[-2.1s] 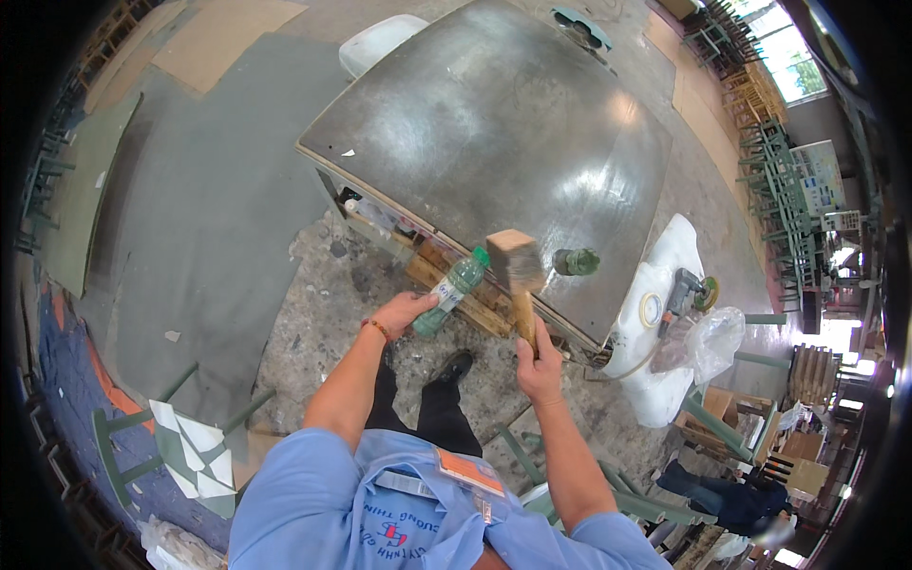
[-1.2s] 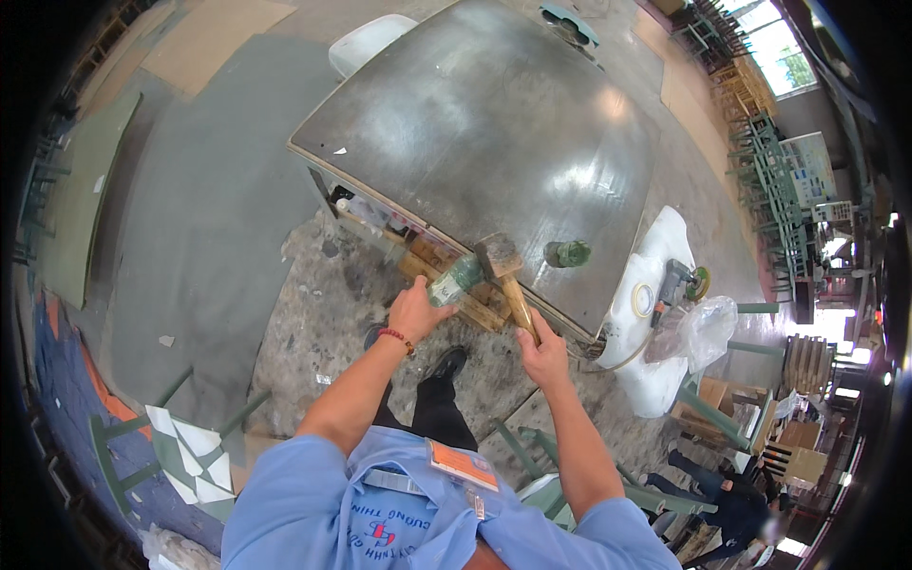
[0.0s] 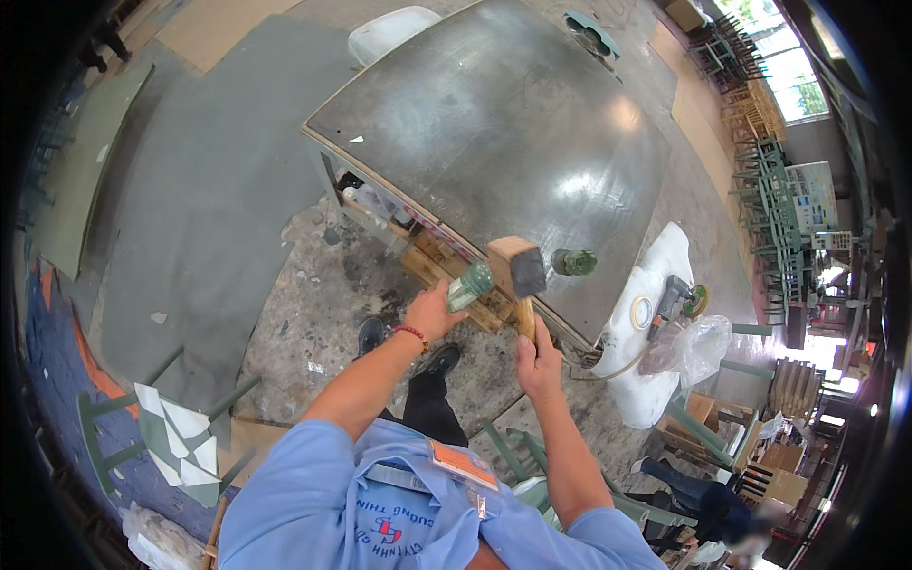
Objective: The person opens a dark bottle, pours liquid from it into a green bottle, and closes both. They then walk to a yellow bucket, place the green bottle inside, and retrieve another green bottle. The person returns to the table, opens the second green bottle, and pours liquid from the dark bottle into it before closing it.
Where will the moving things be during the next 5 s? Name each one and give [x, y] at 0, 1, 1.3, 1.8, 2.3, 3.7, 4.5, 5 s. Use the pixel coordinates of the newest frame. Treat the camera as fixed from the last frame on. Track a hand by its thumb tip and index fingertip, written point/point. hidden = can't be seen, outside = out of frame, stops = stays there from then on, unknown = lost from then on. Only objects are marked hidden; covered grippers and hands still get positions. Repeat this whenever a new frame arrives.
green plastic bottle with label: [469, 286] [470, 298] [499, 328] [570, 345] [639, 371] [649, 406] [599, 299] [544, 235]
wooden-handled mallet: [520, 285] [595, 391] [659, 403] [675, 376] [655, 384] stops
green bottle cap: [491, 267] [489, 279] [518, 310] [587, 327] hidden [706, 416] [647, 297] [590, 215]
left hand: [465, 315]/[447, 292] [472, 330]/[463, 298] [496, 364]/[491, 327] [561, 383]/[559, 348] [626, 377]/[624, 357] [637, 376]/[636, 380] [575, 331]/[598, 282] [531, 265]/[537, 214]
right hand: [519, 337]/[530, 311] [566, 413]/[570, 410] [631, 404]/[633, 407] [647, 374]/[651, 375] [682, 369]/[671, 373] [703, 417]/[706, 415] [635, 322]/[645, 282] [577, 237]/[589, 219]

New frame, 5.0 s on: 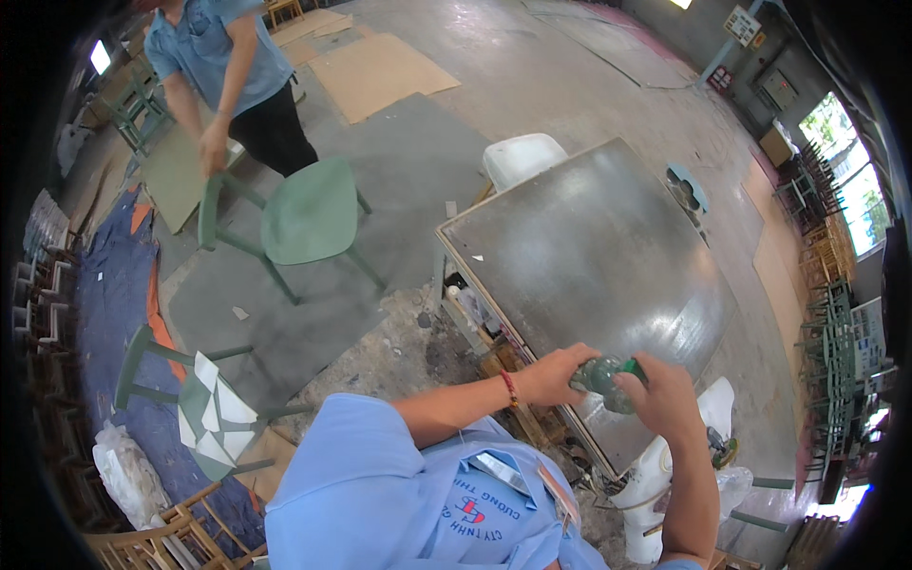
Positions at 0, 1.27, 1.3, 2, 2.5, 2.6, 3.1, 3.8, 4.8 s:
green plastic bottle with label: [601, 378] [515, 370] [515, 370] [612, 471] [610, 473] [610, 470] [612, 469] stops
dark green paint-stained cup: [624, 403] [624, 403] [624, 403] [624, 403] [621, 426] [620, 435] [612, 432] stops
green bottle cap: [636, 370] [574, 366] stops
left hand: [586, 398]/[602, 360] [520, 392]/[527, 356] [520, 393]/[528, 356] [604, 434]/[625, 383] [611, 438]/[629, 413] [609, 446]/[627, 420] [602, 445]/[618, 416] [601, 447]/[617, 418] [606, 452]/[620, 424]
right hand: [622, 385]/[635, 373] [566, 373]/[588, 356] [566, 373]/[590, 356] [585, 470]/[610, 461] [590, 487]/[617, 474] [590, 488]/[618, 471] [597, 495]/[620, 473] [600, 496]/[622, 476] unknown

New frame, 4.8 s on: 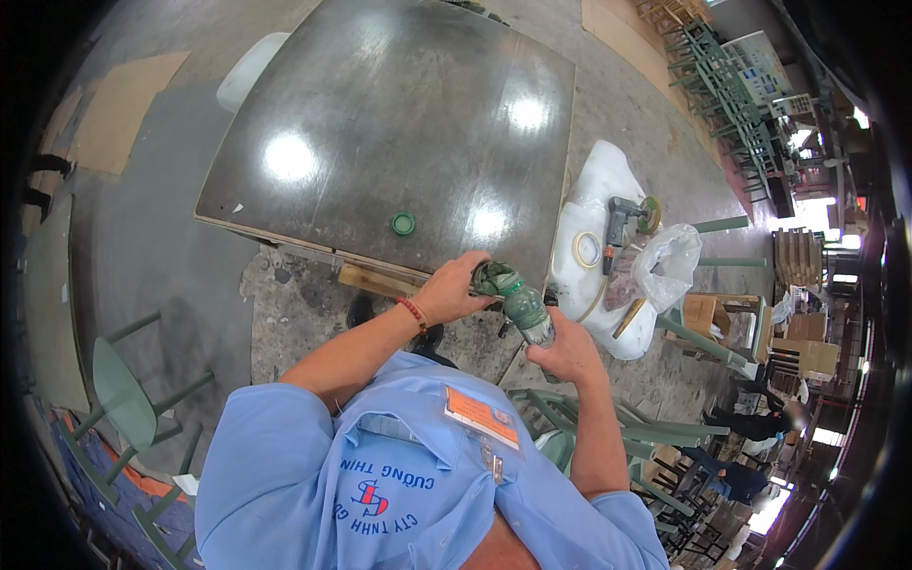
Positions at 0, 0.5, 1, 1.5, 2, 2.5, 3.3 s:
green plastic bottle with label: [523, 308] [527, 309] [524, 307] [514, 292] [519, 291] [514, 293] [510, 298]
dark green paint-stained cup: [489, 279] [488, 279] [487, 278] [476, 264] [480, 269] [480, 262] [481, 257]

